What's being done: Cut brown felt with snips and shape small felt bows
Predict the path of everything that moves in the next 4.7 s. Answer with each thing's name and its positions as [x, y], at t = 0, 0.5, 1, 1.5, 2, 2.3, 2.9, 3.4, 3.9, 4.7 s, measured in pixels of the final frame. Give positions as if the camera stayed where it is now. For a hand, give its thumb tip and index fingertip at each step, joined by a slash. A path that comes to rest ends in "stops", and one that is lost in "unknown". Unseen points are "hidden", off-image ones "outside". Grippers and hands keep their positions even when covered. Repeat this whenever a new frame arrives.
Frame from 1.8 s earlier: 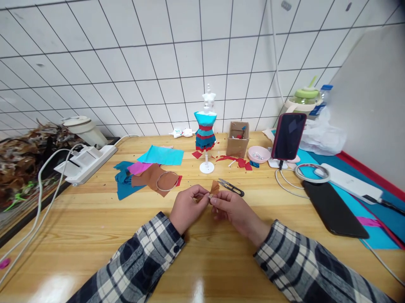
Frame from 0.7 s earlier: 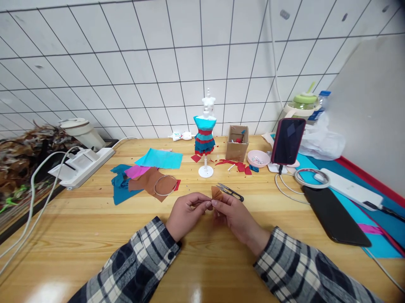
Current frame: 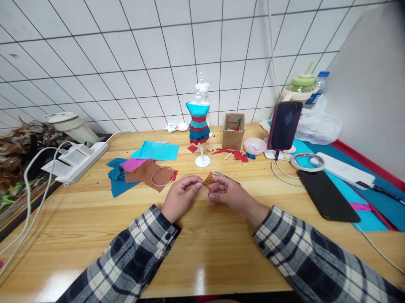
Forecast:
brown felt piece: [208, 180] [217, 201] [211, 189] [205, 177] [218, 206] [223, 214] [210, 180] [209, 178] [214, 183] [215, 181]
left hand: [202, 184]/[203, 185] [207, 198]/[211, 199] [206, 196]/[207, 199] [201, 184]/[202, 185] [208, 203]/[212, 206] [213, 210]/[218, 213] [207, 188]/[206, 191] [205, 185]/[208, 187] [209, 188]/[210, 192] [212, 191]/[210, 194]
right hand: [208, 195]/[207, 185] [218, 191]/[212, 184] [212, 196]/[204, 194] [211, 190]/[210, 187] [219, 197]/[214, 192] [222, 201]/[219, 202] [212, 194]/[205, 191] [211, 187]/[209, 183] [209, 191]/[209, 188] [209, 191]/[209, 188]

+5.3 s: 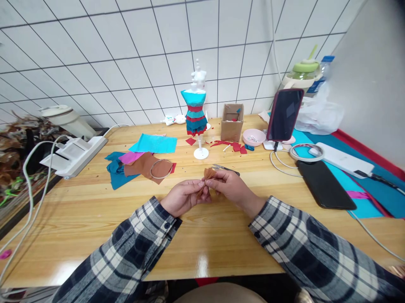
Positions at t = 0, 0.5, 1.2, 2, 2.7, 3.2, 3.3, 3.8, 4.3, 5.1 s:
brown felt piece: [209, 175] [210, 177] [201, 187] [200, 174] [200, 174] [202, 176] stops
black thread snips: [227, 170] [227, 170] [227, 170] [222, 171] [206, 176] stops
left hand: [206, 183]/[206, 193] [207, 182]/[208, 189] [210, 189]/[207, 173] [201, 177]/[203, 182] [202, 176]/[203, 181] [203, 178]/[204, 183] [203, 179]/[204, 184] [204, 180]/[205, 185] [205, 180]/[205, 187] [205, 181]/[204, 188]
right hand: [205, 182]/[204, 182] [205, 183]/[207, 177] [210, 181]/[209, 179] [224, 170]/[225, 170] [209, 180]/[207, 187] [207, 183]/[207, 187] [207, 183]/[207, 187] [207, 182]/[208, 186] [207, 183]/[209, 188] [207, 183]/[211, 187]

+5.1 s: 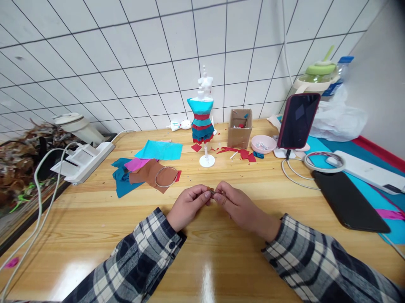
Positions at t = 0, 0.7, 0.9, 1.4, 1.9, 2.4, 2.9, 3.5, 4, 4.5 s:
brown felt piece: [210, 190] [209, 190] [211, 193] [212, 192] [213, 197] hidden hidden [219, 188] [221, 188] [211, 196]
black thread snips: [215, 193] [215, 192] [216, 193] [216, 192] [217, 189] [227, 190] [222, 207] [231, 186] [234, 182] [235, 182]
left hand: [213, 193]/[211, 201] [211, 193]/[210, 200] [214, 196]/[210, 205] [214, 196]/[210, 205] [214, 195]/[213, 203] [211, 198]/[218, 197] [217, 219]/[224, 215] [215, 198]/[214, 192] [214, 198]/[213, 201] [214, 202]/[213, 188]
right hand: [215, 195]/[219, 200] [216, 195]/[220, 200] [215, 196]/[219, 201] [215, 195]/[219, 201] [217, 193]/[221, 197] [219, 183]/[215, 192] [214, 199]/[211, 206] [215, 196]/[219, 186] [218, 191]/[222, 184] [220, 190]/[222, 183]

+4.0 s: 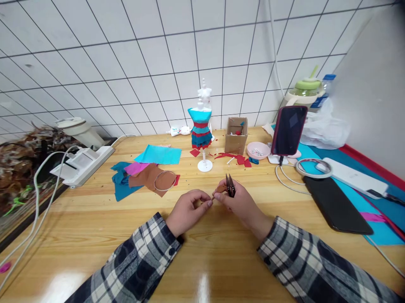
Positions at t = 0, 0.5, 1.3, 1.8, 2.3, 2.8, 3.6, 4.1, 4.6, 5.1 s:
brown felt piece: [218, 192] [208, 199] [206, 185] [209, 189] [211, 192] [211, 191] [188, 181] [208, 195] [211, 196] [207, 199]
black thread snips: [230, 186] [231, 186] [210, 196] [211, 196] [213, 197] [214, 194] [213, 196] [238, 182] stops
left hand: [212, 202]/[211, 204] [211, 205]/[210, 192] [205, 190]/[204, 192] [208, 194]/[207, 196] [209, 195]/[208, 199] [210, 195]/[209, 198] [183, 177]/[194, 174] [210, 200]/[208, 182] [213, 201]/[213, 190] [211, 196]/[206, 198]
right hand: [215, 194]/[219, 188] [217, 194]/[219, 187] [212, 199]/[212, 206] [212, 199]/[213, 206] [213, 198]/[215, 206] [214, 196]/[216, 205] [217, 197]/[212, 191] [209, 202]/[209, 196] [215, 197]/[214, 197] [212, 201]/[212, 201]

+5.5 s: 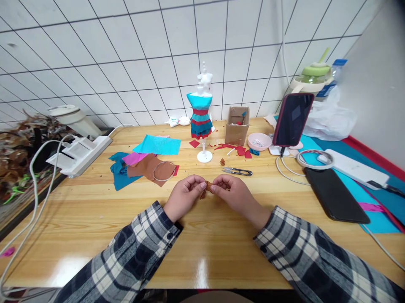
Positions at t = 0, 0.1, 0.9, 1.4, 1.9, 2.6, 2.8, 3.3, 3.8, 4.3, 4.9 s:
brown felt piece: hidden hidden hidden [211, 175] [204, 178] stops
left hand: [209, 184]/[206, 186] [209, 183]/[206, 186] [210, 186]/[207, 189] [211, 189]/[208, 193] [210, 187]/[207, 190] [211, 190]/[207, 193] [212, 193]/[208, 197] [213, 193]/[211, 197] [209, 186]/[206, 188] [210, 185]/[208, 186] [213, 190]/[209, 192]
right hand: [211, 188]/[213, 188] [211, 188]/[213, 189] [214, 185]/[213, 184] [219, 176]/[222, 170] [212, 189]/[212, 188] [217, 188]/[216, 188] [218, 188]/[218, 191] [214, 187]/[214, 188] [214, 185]/[213, 187] [213, 185]/[216, 188] [212, 187]/[213, 186]

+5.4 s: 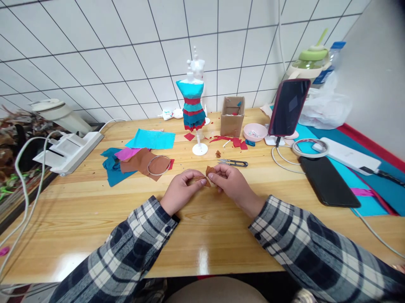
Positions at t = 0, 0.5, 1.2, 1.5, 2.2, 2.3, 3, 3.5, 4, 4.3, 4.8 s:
brown felt piece: [210, 174] [211, 176] [210, 178] [208, 180] [209, 164] stops
brown felt piece: [195, 170] [195, 170] [203, 184] [199, 183] [203, 166] [202, 164] [199, 165] stops
black thread snips: [234, 162] [234, 162] [234, 162] [234, 162] [229, 161] [227, 162] [232, 160] [237, 163] [245, 167] stops
thin white tape roll: [159, 165] [159, 165] [159, 165] [159, 165] [159, 165] [159, 165] [170, 161] [179, 157] [200, 169] [196, 168] [193, 172]
left hand: [207, 180]/[206, 180] [207, 184]/[206, 184] [203, 177]/[201, 182] [201, 176]/[199, 181] [204, 162]/[203, 160] [204, 160]/[202, 156] unknown
right hand: [208, 175]/[209, 177] [208, 178]/[209, 180] [207, 179]/[209, 182] [207, 180]/[210, 167] [227, 162]/[225, 161] [227, 164]/[230, 161] [238, 158]/[239, 163] [219, 168]/[217, 159] [206, 179]/[212, 166] [208, 179]/[212, 172] [213, 173]/[212, 174]

